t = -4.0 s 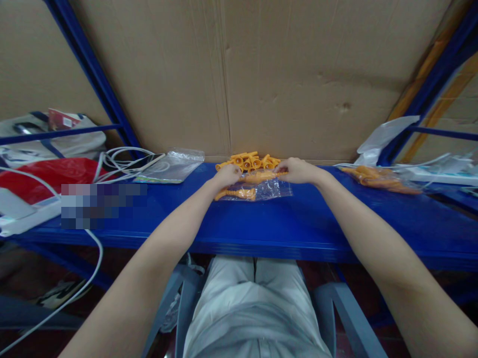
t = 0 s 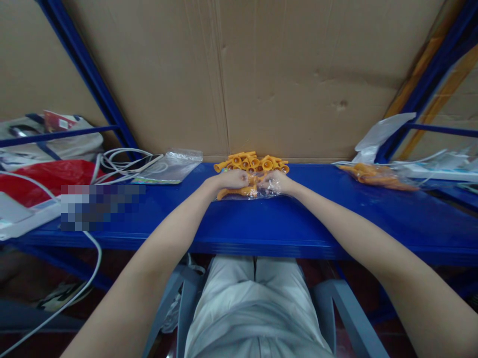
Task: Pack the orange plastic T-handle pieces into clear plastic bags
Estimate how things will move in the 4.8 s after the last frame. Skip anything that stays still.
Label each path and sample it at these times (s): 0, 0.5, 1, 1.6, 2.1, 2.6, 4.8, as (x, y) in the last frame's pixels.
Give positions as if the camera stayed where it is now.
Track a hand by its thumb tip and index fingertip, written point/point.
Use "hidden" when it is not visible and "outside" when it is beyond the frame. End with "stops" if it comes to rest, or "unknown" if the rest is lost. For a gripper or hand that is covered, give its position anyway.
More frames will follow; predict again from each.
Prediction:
orange plastic T-handle piece: hidden (283, 169) (283, 167) (290, 174) (305, 176) (281, 185) (255, 182)
left hand: (245, 184)/(245, 186) (244, 185)/(243, 187) (246, 183)/(245, 186) (246, 183)/(244, 186) (247, 182)/(245, 186) (249, 184)/(250, 183) (243, 168)/(243, 169)
right hand: (258, 185)/(266, 192) (253, 189)/(249, 190) (287, 164)/(281, 163) (290, 173)/(290, 172) (305, 183)/(302, 179) (279, 189)/(279, 191) (266, 185)/(267, 187)

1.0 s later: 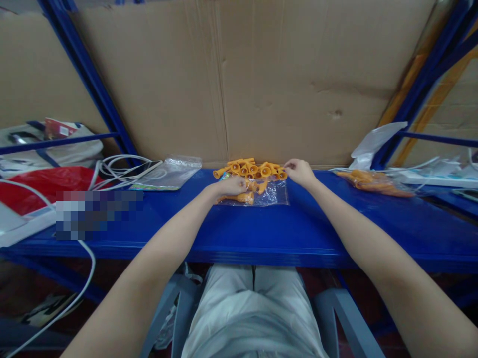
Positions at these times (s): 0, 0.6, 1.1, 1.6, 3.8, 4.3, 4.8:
clear plastic bag with colorful header: (252, 194) (253, 193) (254, 192) (252, 193) (246, 192) (242, 192) (248, 192)
orange plastic T-handle piece: (282, 173) (288, 180) (303, 182) (279, 192) (254, 188) (246, 188) hidden
left hand: (244, 190)/(243, 193) (245, 189)/(243, 192) (245, 189)/(244, 192) (247, 190)/(249, 190) (242, 174)/(242, 175) (232, 182)/(220, 193) (237, 180)/(227, 195)
right hand: (285, 170)/(279, 170) (288, 180)/(288, 178) (304, 189)/(301, 185) (277, 196)/(278, 197) (265, 192)/(265, 193) (261, 190)/(257, 182) (264, 187)/(262, 184)

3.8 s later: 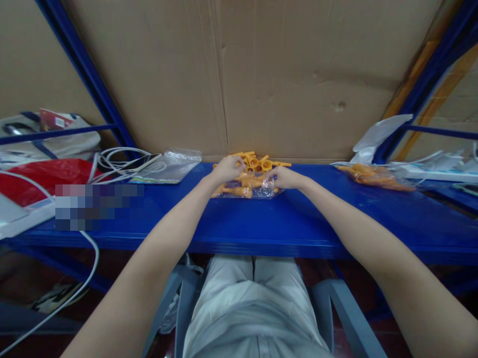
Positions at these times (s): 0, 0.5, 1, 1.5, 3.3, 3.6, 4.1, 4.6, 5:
orange plastic T-handle piece: (279, 164) (279, 164) (279, 164) (279, 164) (298, 177) (298, 175) (283, 179) (274, 178) (263, 181)
left hand: (242, 168)/(242, 169) (232, 175)/(220, 187) (237, 174)/(227, 189) (237, 174)/(231, 183) (244, 177)/(230, 186) stops
right hand: (265, 186)/(266, 187) (261, 183)/(257, 176) (264, 181)/(262, 178) (266, 181)/(265, 178) (300, 177)/(294, 174) (301, 176)/(296, 175) (286, 182)/(279, 183) (276, 183)/(274, 182) (266, 183)/(261, 182)

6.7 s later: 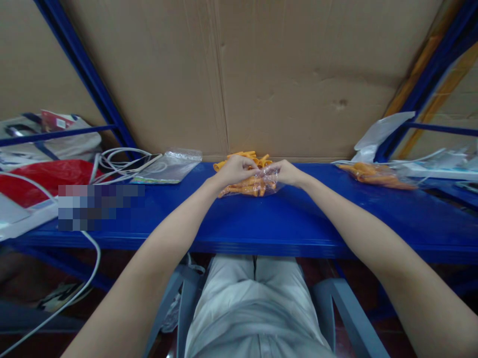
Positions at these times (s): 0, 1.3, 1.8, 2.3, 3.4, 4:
left hand: (258, 171)/(257, 174) (259, 173)/(256, 177) (250, 163)/(246, 168) (236, 175)/(224, 186) (243, 170)/(240, 174) (245, 170)/(238, 178)
right hand: (262, 181)/(260, 178) (263, 179)/(267, 179) (261, 182)/(257, 182) (256, 185)/(262, 187) (265, 177)/(268, 178) (272, 173)/(274, 175)

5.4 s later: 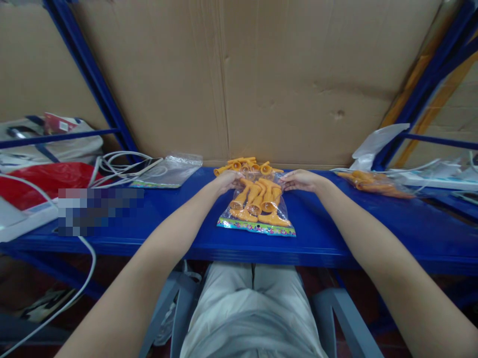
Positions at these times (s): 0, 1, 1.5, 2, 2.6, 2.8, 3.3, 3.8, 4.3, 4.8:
clear plastic bag with colorful header: (257, 203) (259, 205) (261, 202) (261, 198) (261, 198) (261, 198) (263, 199) (256, 200) (247, 200) (249, 201)
left hand: (243, 177)/(244, 176) (240, 182)/(245, 177) (242, 183)/(245, 179) (237, 181)/(245, 180) (236, 180)/(243, 183) (245, 179)/(243, 185) (248, 183)/(253, 184) (251, 180)/(255, 184) (249, 178)/(249, 185) (252, 180)/(250, 189)
right hand: (277, 181)/(279, 180) (275, 179)/(274, 176) (281, 178)/(277, 181) (285, 176)/(275, 182) (277, 175)/(276, 184) (272, 178)/(277, 184) (270, 178)/(267, 181) (268, 179)/(269, 183) (259, 178)/(267, 184) (259, 179)/(267, 187)

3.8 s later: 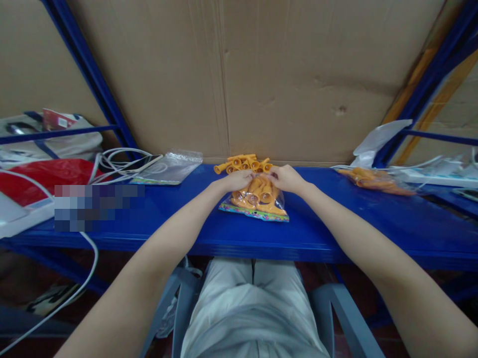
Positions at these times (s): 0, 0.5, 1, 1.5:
right hand: (268, 176)/(269, 180) (259, 175)/(267, 181) (259, 176)/(268, 184) (260, 179)/(257, 182)

